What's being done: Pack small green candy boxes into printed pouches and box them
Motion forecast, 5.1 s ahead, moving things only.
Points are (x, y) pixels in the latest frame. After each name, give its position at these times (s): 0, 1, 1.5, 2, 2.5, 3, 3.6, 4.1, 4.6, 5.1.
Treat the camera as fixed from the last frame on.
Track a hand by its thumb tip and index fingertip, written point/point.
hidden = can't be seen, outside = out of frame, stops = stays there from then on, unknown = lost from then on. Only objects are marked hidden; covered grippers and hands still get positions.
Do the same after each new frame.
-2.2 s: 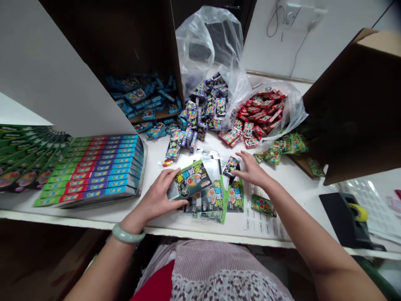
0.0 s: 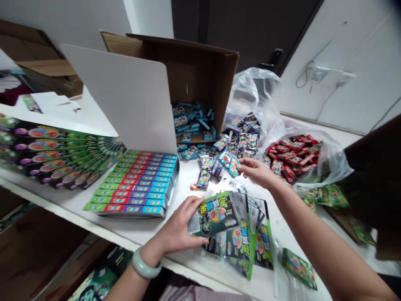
printed candy pouch: (214, 214) (214, 215) (223, 224) (235, 233) (239, 229) (245, 257) (248, 269) (248, 275) (248, 267) (245, 256)
small blue candy box: (230, 163) (253, 220) (268, 228) (262, 234) hidden hidden hidden hidden hidden hidden
left hand: (207, 243)/(207, 201) (208, 237)/(208, 201) (212, 246)/(217, 207) (221, 260)/(228, 214) (234, 247)/(230, 211) (240, 251)/(234, 214) (242, 234)/(239, 229) (243, 237)/(239, 241) (239, 239)/(239, 233) (236, 226)/(235, 219)
right hand: (235, 167)/(234, 166) (265, 221)/(253, 217) (269, 248)/(261, 215) (265, 256)/(249, 219) (257, 232)/(257, 213) (262, 238)/(263, 225) (262, 242)/(265, 241) (261, 245)/(261, 245) (262, 242)/(259, 239) (309, 228)/(302, 223)

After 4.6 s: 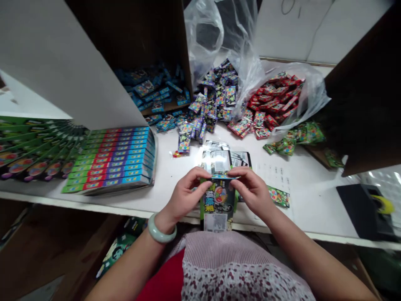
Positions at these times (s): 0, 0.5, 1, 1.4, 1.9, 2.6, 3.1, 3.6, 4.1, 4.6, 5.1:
printed candy pouch: (219, 202) (219, 196) (220, 196) (225, 200) (218, 202) (220, 202) (155, 183) (111, 137) (74, 138) (67, 145) (90, 153)
small clear sealing sticker: hidden hidden (285, 172) (260, 170) (219, 171) hidden hidden hidden hidden hidden hidden
left hand: (210, 184)/(210, 180) (209, 175)/(209, 171) (210, 174)/(208, 169) (216, 177)/(215, 175) (215, 176)/(214, 177) (218, 200)/(217, 181) (146, 205)/(160, 192) (96, 163)/(103, 160) (98, 166)/(101, 165) (96, 166)/(101, 167) (51, 159)/(61, 160)
right hand: (231, 182)/(228, 180) (282, 165)/(277, 162) (287, 172)/(285, 172) (264, 171)/(265, 172) (220, 172)/(223, 172) (220, 176)/(223, 178) (169, 167)/(168, 162) (124, 128)/(122, 121) (106, 138)/(88, 130) (99, 143)/(78, 136) (119, 150)/(101, 148)

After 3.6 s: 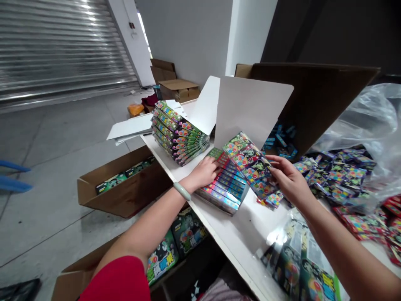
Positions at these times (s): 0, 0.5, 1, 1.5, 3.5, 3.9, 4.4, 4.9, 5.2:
printed candy pouch: (251, 165) (228, 153) (222, 154) (221, 163) hidden hidden hidden hidden hidden
left hand: (219, 170)/(221, 170) (219, 173)/(219, 173) (219, 173)/(218, 174) (203, 155)/(203, 156) (199, 156)/(206, 141) (208, 153)/(205, 148) (194, 185)/(195, 174) (196, 188)/(195, 178) (191, 186)/(189, 174)
right hand: (269, 166)/(264, 158) (245, 163)/(238, 152) (239, 163)/(231, 153) (240, 172)/(229, 163) (243, 173)/(245, 154) (247, 169)/(245, 160) (238, 211)/(233, 192) (239, 213)/(233, 195) (236, 211)/(234, 195)

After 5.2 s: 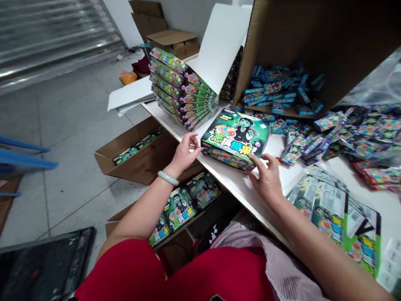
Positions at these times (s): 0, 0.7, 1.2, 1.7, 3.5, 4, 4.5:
left hand: (203, 149)/(200, 137) (203, 152)/(200, 155) (206, 152)/(203, 151) (214, 144)/(205, 128) unknown

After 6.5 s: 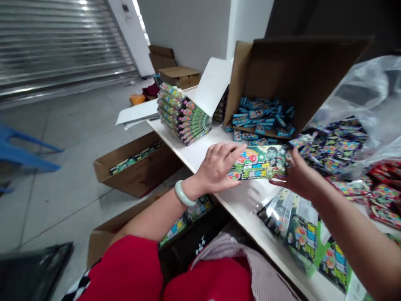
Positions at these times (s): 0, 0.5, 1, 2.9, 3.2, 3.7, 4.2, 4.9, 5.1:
green candy display box with lid: (258, 164) (233, 182) (116, 236) (128, 244) stops
open brown cardboard carton: (175, 226) (175, 226) (175, 226) (175, 226) (166, 227) (161, 227) (159, 228) (153, 217) (146, 222)
left hand: (245, 181)/(248, 146) (190, 192)/(198, 184) (99, 245)/(81, 237) (153, 229)/(152, 226) (171, 246)/(171, 241) (179, 244)/(178, 239) (178, 242)/(178, 238) (178, 215)/(174, 213) unknown

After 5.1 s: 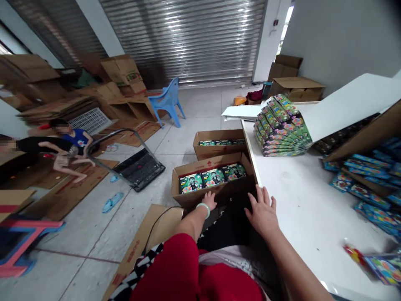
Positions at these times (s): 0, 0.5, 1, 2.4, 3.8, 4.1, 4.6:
open brown cardboard carton: (209, 174) (202, 154) stops

